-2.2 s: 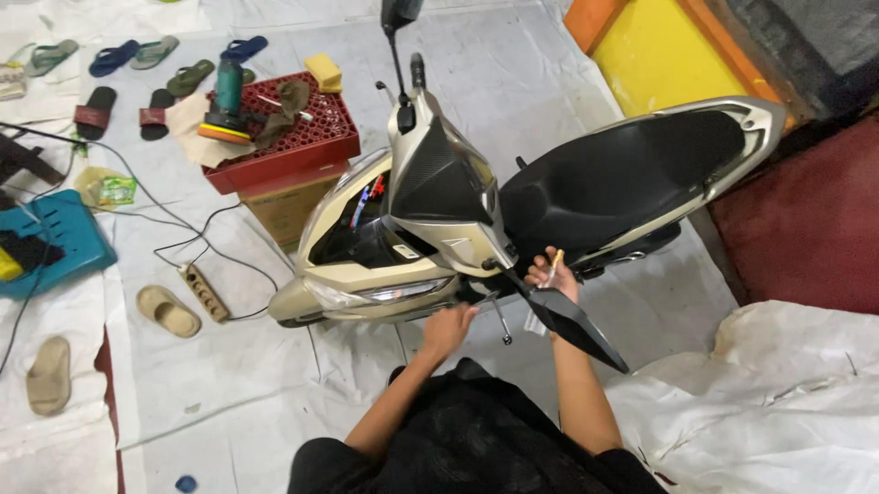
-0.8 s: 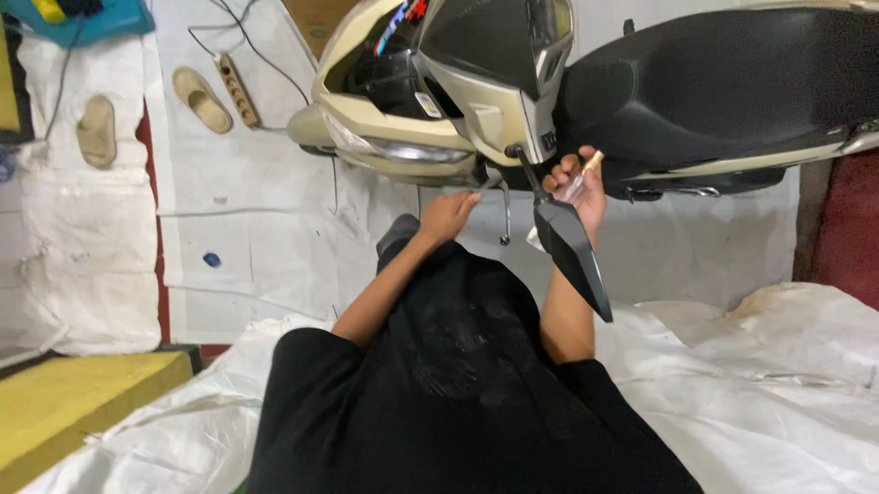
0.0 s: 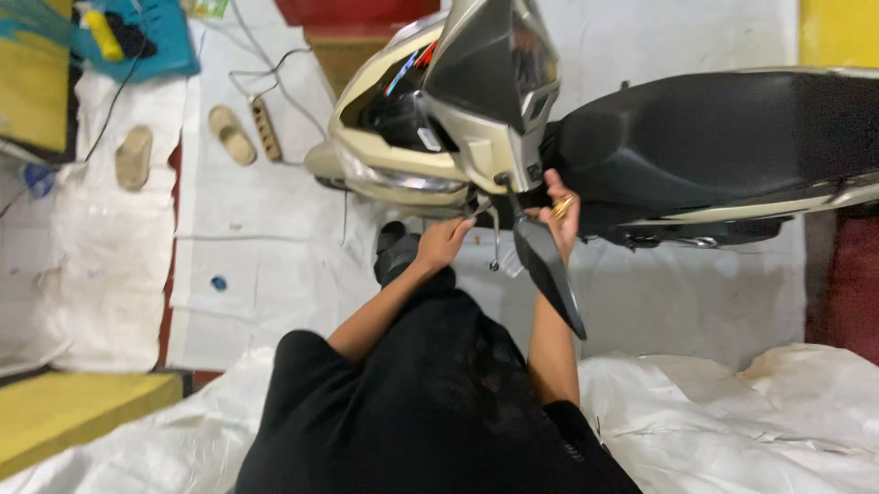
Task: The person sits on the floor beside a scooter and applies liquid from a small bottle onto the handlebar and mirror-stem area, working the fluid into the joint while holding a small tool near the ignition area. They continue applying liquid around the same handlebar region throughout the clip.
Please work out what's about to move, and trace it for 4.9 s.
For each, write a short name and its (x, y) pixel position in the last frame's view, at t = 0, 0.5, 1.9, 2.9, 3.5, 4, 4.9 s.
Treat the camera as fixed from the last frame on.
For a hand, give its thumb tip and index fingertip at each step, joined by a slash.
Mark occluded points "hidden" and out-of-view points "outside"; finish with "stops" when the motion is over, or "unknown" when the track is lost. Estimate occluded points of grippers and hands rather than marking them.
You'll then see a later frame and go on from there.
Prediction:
small clear bottle with gold cap: (552, 218) (549, 228) (544, 232) (547, 244) (546, 240) (544, 239) (539, 231)
small thin hand tool: (479, 211) (476, 225) (468, 239) (466, 236) (471, 247) (476, 259) (476, 235)
left hand: (474, 224)/(466, 233) (466, 226)/(466, 228) (470, 255)/(454, 258) (462, 241)/(450, 239) (472, 253)/(455, 256) (475, 263)/(465, 264) (471, 243)/(456, 249)
right hand: (543, 206)/(552, 188) (568, 207)/(567, 192) (556, 216)/(554, 197) (565, 223)/(558, 206) (566, 220)/(556, 206) (559, 221)/(553, 204) (550, 218)/(548, 201)

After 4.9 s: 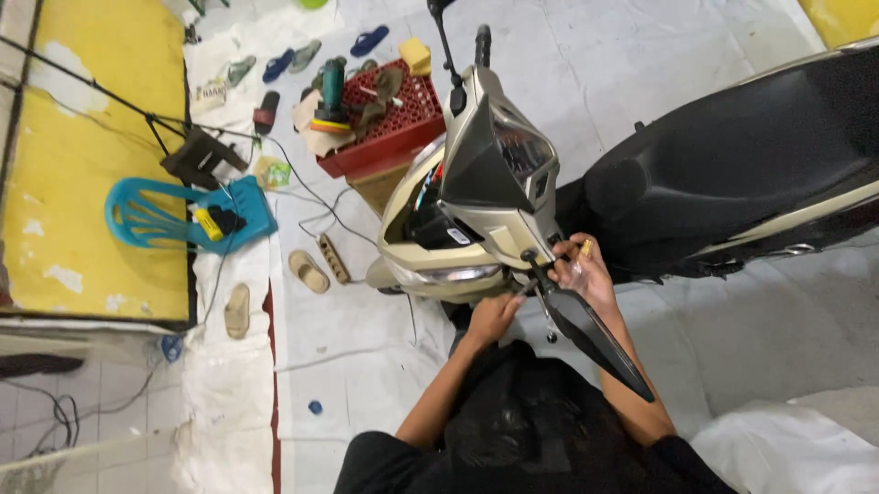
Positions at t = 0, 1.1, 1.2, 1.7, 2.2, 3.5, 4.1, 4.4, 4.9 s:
small thin hand tool: (525, 291) (523, 310) (517, 304) (527, 308) (533, 314) (513, 288) (530, 304) (525, 299) (515, 283)
left hand: (522, 300)/(511, 310) (525, 315)/(513, 321) (518, 309)/(510, 321) (524, 311)/(511, 317) (528, 319)/(513, 324) (512, 291)/(508, 303) (530, 308)/(520, 312) (524, 306)/(511, 311) (512, 292)/(506, 299)
right hand: (583, 254)/(575, 240) (576, 249)/(567, 238) (576, 252)/(567, 240) (580, 249)/(570, 238) (580, 247)/(570, 236) (568, 256)/(558, 241) stops

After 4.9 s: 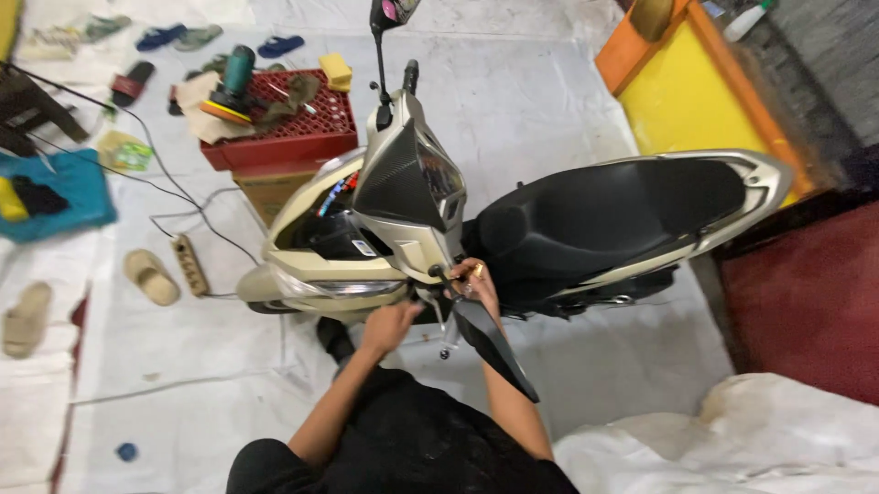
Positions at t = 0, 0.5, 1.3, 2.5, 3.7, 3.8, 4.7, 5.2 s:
small clear bottle with gold cap: (468, 291) (468, 287) (462, 290) (471, 294) (477, 299) stops
small thin hand tool: (422, 301) (430, 311) (433, 306) (434, 307) (424, 304) (426, 310) (430, 320) (436, 315)
left hand: (419, 308)/(410, 316) (427, 317)/(414, 328) (427, 312)/(418, 316) (431, 312)/(417, 319) (423, 308)/(416, 314) (426, 317)/(413, 323) (428, 328)/(415, 332) (433, 323)/(420, 331)

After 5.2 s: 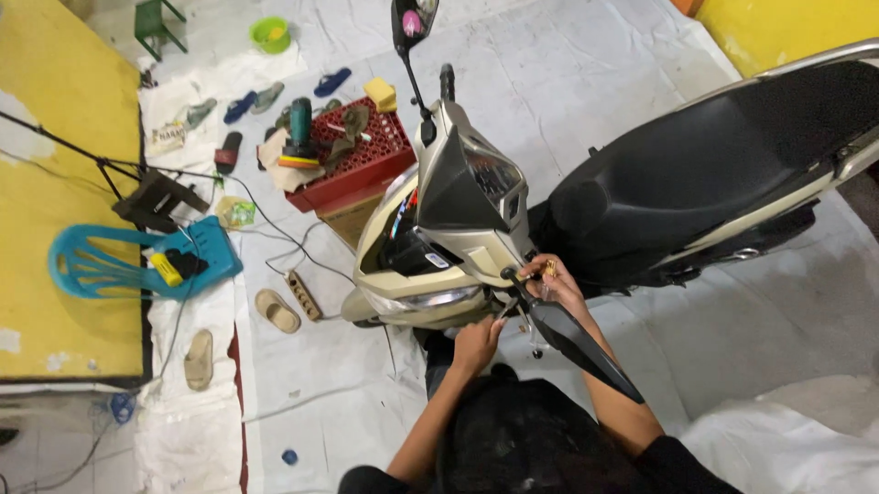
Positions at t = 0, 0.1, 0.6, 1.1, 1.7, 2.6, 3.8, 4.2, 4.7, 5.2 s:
small thin hand tool: (505, 312) (521, 319) (524, 328) (504, 310) (506, 316) (502, 315) (503, 309) (509, 309) (510, 310) (516, 330)
left hand: (503, 321)/(493, 329) (512, 330)/(502, 333) (521, 333)/(511, 330) (505, 320)/(501, 328) (508, 321)/(498, 319) (497, 322)/(493, 324) (496, 317)/(486, 313) (500, 320)/(492, 318) (504, 320)/(497, 326) (511, 331)/(506, 340)
right hand: (546, 271)/(535, 259) (544, 269)/(534, 256) (545, 267)/(535, 256) (543, 267)/(533, 255) (546, 265)/(536, 254) (556, 265)/(546, 246) stops

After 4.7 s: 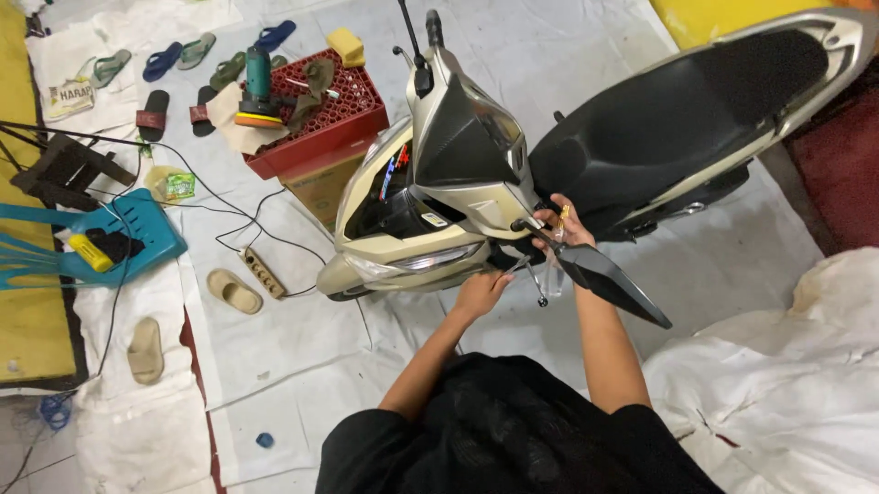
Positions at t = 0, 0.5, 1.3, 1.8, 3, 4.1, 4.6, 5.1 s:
small clear bottle with gold cap: (559, 236) (563, 238) (569, 233) (565, 233) (540, 234) (528, 238) stops
small thin hand tool: (515, 268) (523, 287) (516, 273) (510, 273) (492, 270) (478, 269) (482, 275) (478, 279)
left hand: (512, 278)/(501, 285) (520, 287)/(511, 297) (514, 276)/(504, 288) (509, 281)/(498, 290) (490, 274)/(481, 277) (478, 277)/(466, 280) (484, 281)/(473, 280) (485, 282)/(472, 280)
right hand: (568, 217)/(556, 194) (570, 219)/(556, 197) (576, 213)/(560, 190) (573, 213)/(556, 193) (547, 218)/(528, 199) (534, 219)/(519, 206) stops

